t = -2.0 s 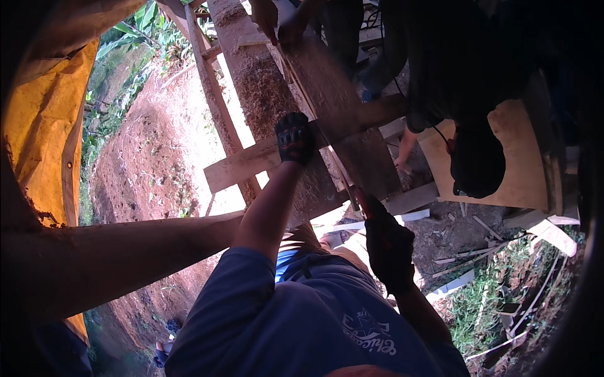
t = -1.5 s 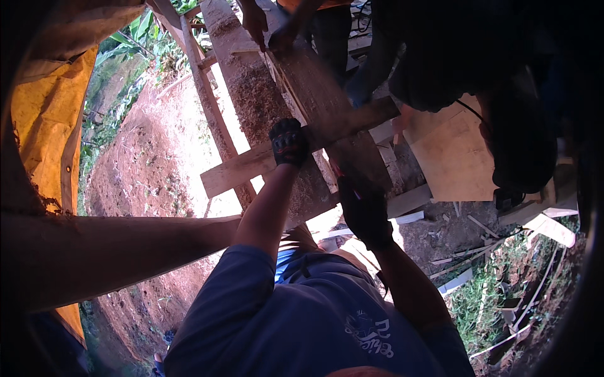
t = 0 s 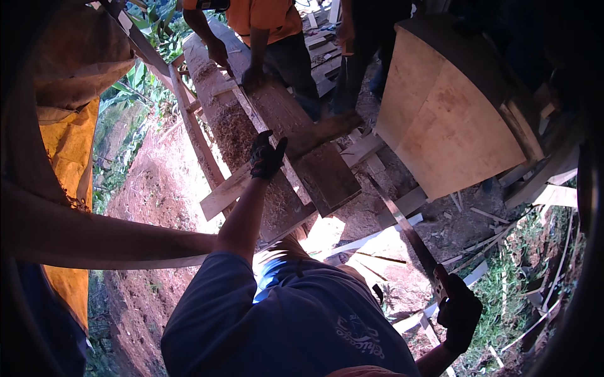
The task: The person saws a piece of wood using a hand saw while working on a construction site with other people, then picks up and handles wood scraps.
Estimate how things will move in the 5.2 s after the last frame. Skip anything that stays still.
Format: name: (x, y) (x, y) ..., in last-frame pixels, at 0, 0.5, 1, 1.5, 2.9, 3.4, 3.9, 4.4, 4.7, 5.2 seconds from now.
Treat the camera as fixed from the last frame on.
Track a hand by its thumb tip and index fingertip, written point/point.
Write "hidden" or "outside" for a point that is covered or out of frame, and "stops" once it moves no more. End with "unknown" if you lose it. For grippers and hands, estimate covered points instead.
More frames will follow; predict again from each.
hand saw with red handle: (415, 240) (420, 227) (426, 231) (420, 188) (427, 183) (444, 209) (385, 217) hidden hidden hidden
long pale plank with reddish marks: (241, 184) (241, 184) (241, 184) (241, 184) (239, 183) (237, 182) (315, 196) (332, 258) (268, 315) (272, 362)
short sawn-off plank piece: (324, 132) (314, 133) (310, 128) (283, 220) (278, 206) (278, 206) (278, 206) hidden hidden hidden
left hand: (280, 144)/(268, 133) (303, 152)/(288, 131) (303, 129)/(295, 125) (254, 243)/(254, 235) (248, 189)/(229, 172) (234, 187)/(222, 173) (299, 215)/(280, 187) (307, 293)/(292, 271) (265, 328)/(257, 323) (276, 370)/(274, 372)
right hand: (448, 294)/(455, 276) (453, 283)/(460, 267) (454, 268)/(464, 252) (461, 213)/(461, 193) (474, 220)/(475, 200) (474, 232)/(472, 216) (403, 211)/(402, 212) (423, 272)/(424, 268) (420, 253)/(414, 243) (320, 245)/(321, 240)

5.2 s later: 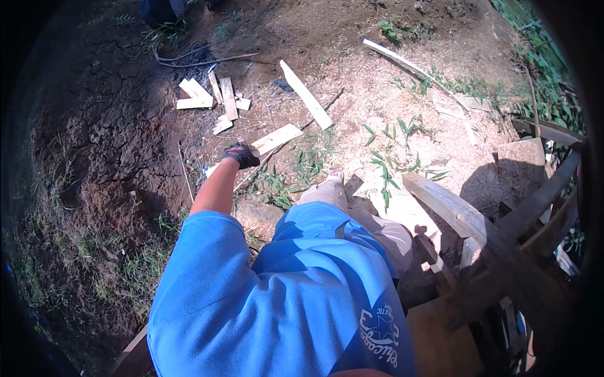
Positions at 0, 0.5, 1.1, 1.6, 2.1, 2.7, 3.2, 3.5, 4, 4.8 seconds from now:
hand saw with red handle: hidden hidden outside outside outside (180, 64) (185, 72) stops
long pale plank with reddish marks: (260, 148) (258, 133) (217, 145) (186, 76) (205, 84) (204, 91) (193, 116) (203, 118) (194, 115) (191, 104)
tan scrap plank: (228, 98) (228, 98) (228, 98) (228, 98) (228, 98) (228, 98) (221, 105) (227, 107) (196, 116) (199, 110)
left hand: (255, 168)/(246, 157) (266, 148)/(251, 145) (232, 151)/(228, 164) (202, 78)/(200, 91) (227, 78)/(230, 94) (222, 89)/(217, 102) (205, 111)/(209, 121) (202, 119)/(212, 124) (197, 116)/(204, 115) (191, 113)/(194, 109)
right hand: (424, 261)/(425, 259) (421, 159)/(423, 160) outside outside outside (183, 53)/(187, 55) (218, 87)/(212, 91) (229, 88)/(226, 89) (205, 89)/(205, 89) (210, 77)/(208, 85)

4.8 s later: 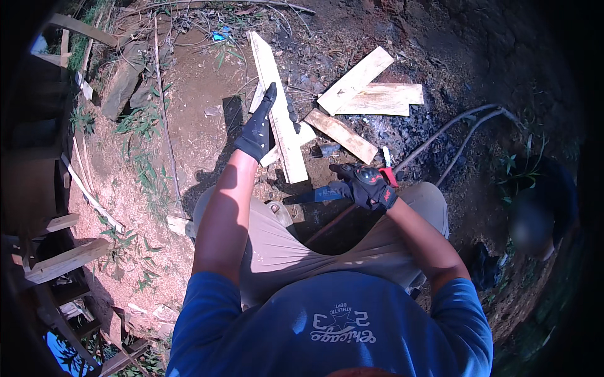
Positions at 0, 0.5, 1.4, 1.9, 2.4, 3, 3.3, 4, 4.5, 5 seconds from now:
long pale plank with reddish marks: (270, 108) (242, 124) (264, 106) (267, 101) (261, 101) (284, 96) (298, 97) stops
tan scrap plank: (280, 108) (247, 123) (269, 104) (271, 99) (265, 100) (283, 96) (297, 97) stops
brown weathered scrap plank: (341, 136) (339, 131) (343, 110) (360, 87) (360, 106) (379, 144) (391, 133) (387, 125) (376, 172) (363, 182)
left hand: (275, 90)/(287, 100) (248, 114)/(253, 111) (270, 91)/(274, 89) (272, 88)/(276, 88) (267, 88)/(271, 91) (291, 89)/(290, 92) (308, 93)/(301, 98) (307, 91)/(301, 94) stops
right hand: (334, 190)/(336, 167) (364, 163)/(372, 143) (372, 159)/(365, 152) (407, 138)/(405, 116) (420, 135)/(411, 115) (393, 152)/(396, 140) (402, 145)/(412, 138) (425, 148)/(418, 144) (403, 152)/(404, 144) (392, 153)/(392, 153)

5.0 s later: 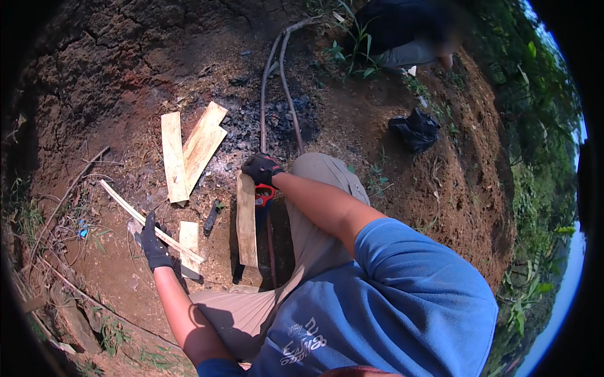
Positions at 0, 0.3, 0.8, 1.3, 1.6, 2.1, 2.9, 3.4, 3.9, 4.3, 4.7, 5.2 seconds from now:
long pale plank with reddish marks: (151, 224) (149, 231) (147, 281) (166, 320) (181, 324) (148, 287) (150, 247) (137, 255) (131, 255) (130, 256) (136, 263) (143, 314)
tan scrap plank: (154, 221) (152, 229) (148, 277) (168, 316) (181, 319) (168, 293) (150, 243) (137, 251) (130, 252) (129, 252) (136, 259) (141, 310)
brown weathered scrap plank: (246, 218) (245, 226) (253, 235) (248, 252) stops
pale scrap plank: (205, 156) (205, 156) (205, 156) (200, 156) (203, 155) (198, 174) (131, 242) (127, 257) (124, 257) (123, 258) (131, 263) (139, 304)
left hand: (150, 214)/(151, 216) (149, 223)/(150, 228) (148, 271)/(150, 273) (177, 315)/(173, 314) (192, 316)/(186, 321) (169, 287)/(149, 302) (146, 243)/(153, 233) (124, 250)/(132, 232) (116, 244)/(122, 231) (119, 245)/(124, 234) (130, 252)/(134, 241) (130, 310)/(128, 297)
right hand: (243, 172)/(245, 171) (237, 185)/(240, 181) (246, 183)/(245, 177) (225, 131)/(211, 121) (220, 127)/(208, 120) (229, 159)/(209, 138) (208, 257)/(202, 245) (197, 262)/(189, 240) (186, 247)/(179, 236) (184, 255)/(176, 244) (200, 278)/(190, 263) (215, 172)/(210, 147)

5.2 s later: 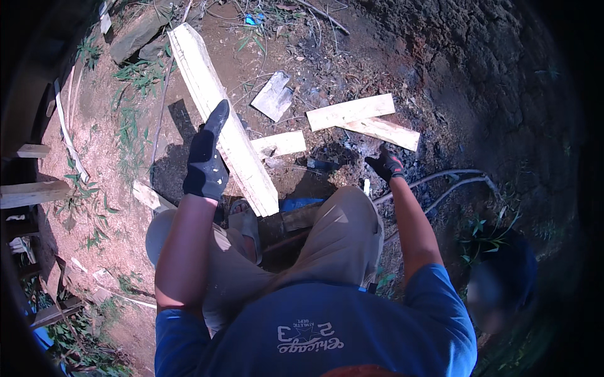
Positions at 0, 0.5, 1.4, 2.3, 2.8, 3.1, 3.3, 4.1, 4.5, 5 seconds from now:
long pale plank with reddish marks: (217, 127) (174, 158) (197, 149) (244, 123) (251, 125) (243, 131) (241, 132) (220, 159) (242, 141) (273, 135)
tan scrap plank: (223, 124) (180, 154) (203, 147) (251, 121) (258, 123) (250, 130) (248, 131) (225, 157) (247, 140) (281, 134)
pale scrap plank: (231, 121) (187, 148) (210, 144) (259, 119) (265, 120) (258, 128) (255, 130) (231, 155) (254, 138) (288, 132)
pale scrap plank with brown grain: (381, 131) (374, 129) (374, 144) (259, 114) (266, 115) (270, 116) (268, 114) (236, 132) (259, 129) (286, 142)
smooth cream scrap plank: (350, 111) (350, 111) (350, 111) (350, 111) (350, 111) (350, 111) (350, 111) (344, 118) (299, 109) (305, 129)
left hand: (221, 112)/(229, 102) (164, 134)/(177, 132) (195, 133)/(202, 127) (260, 119)/(268, 110) (268, 120)/(278, 116) (256, 129)/(269, 128) (258, 135)/(267, 135) (241, 158)/(238, 154) (258, 143)/(265, 139) (297, 136)/(303, 126)
right hand: (366, 160)/(383, 147) (394, 140)/(395, 125) (387, 162)/(391, 145) (280, 168)/(279, 141) (281, 162)/(288, 147) (287, 157)/(283, 146) (323, 136)/(325, 118) (355, 131)/(353, 110) (306, 141)/(299, 121) (309, 151)/(301, 131)

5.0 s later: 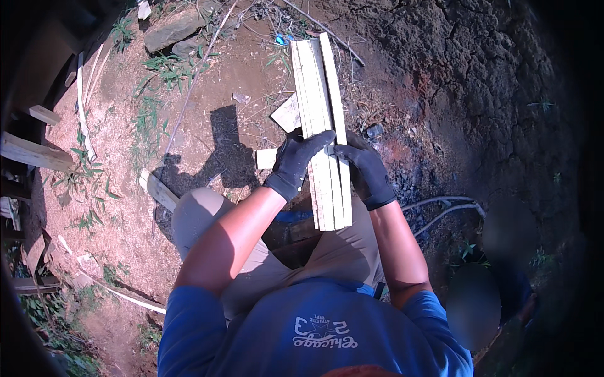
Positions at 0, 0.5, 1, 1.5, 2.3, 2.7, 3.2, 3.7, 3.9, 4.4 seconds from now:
long pale plank with reddish marks: (307, 135) (328, 148) (366, 198) (347, 164) (332, 139) (334, 168) (323, 206) hidden hidden hidden
tan scrap plank: (313, 135) (335, 150) (370, 201) (349, 166) (336, 140) (336, 169) (324, 208) hidden hidden hidden
brown weathered scrap plank: (302, 231) (302, 231) (302, 231) (302, 231) (327, 223) (410, 206) (369, 233) (327, 227) (333, 229) (437, 284)
pale scrap plank: (320, 134) (342, 151) (374, 204) (352, 167) (339, 141) (338, 170) (326, 210) hidden hidden hidden
pale scrap plank with brown grain: (328, 133) (349, 152) (378, 207) (354, 169) (342, 141) (340, 171) (327, 211) hidden hidden hidden
smooth cream scrap plank: (339, 129) (358, 152) (383, 209) (369, 172) (354, 143) (349, 176) (335, 217) (333, 205) (333, 207) (339, 210)
left hand: (328, 137)/(330, 132) (350, 152)/(350, 141) (389, 215)/(376, 206) (371, 166)/(368, 167) (355, 126)/(354, 128) (349, 170)/(347, 174) (334, 213)/(330, 217) (330, 208)/(327, 213) (335, 214)/(325, 214) (338, 209)/(337, 206)
right hand: (337, 150)/(330, 135) (329, 178)/(331, 175) (356, 221)/(361, 217) (375, 196)/(378, 194) (353, 213)/(356, 213) (446, 229)/(444, 225) (406, 207)/(403, 205) (361, 197)/(360, 202) (370, 201)/(369, 205) (463, 297)/(463, 295)

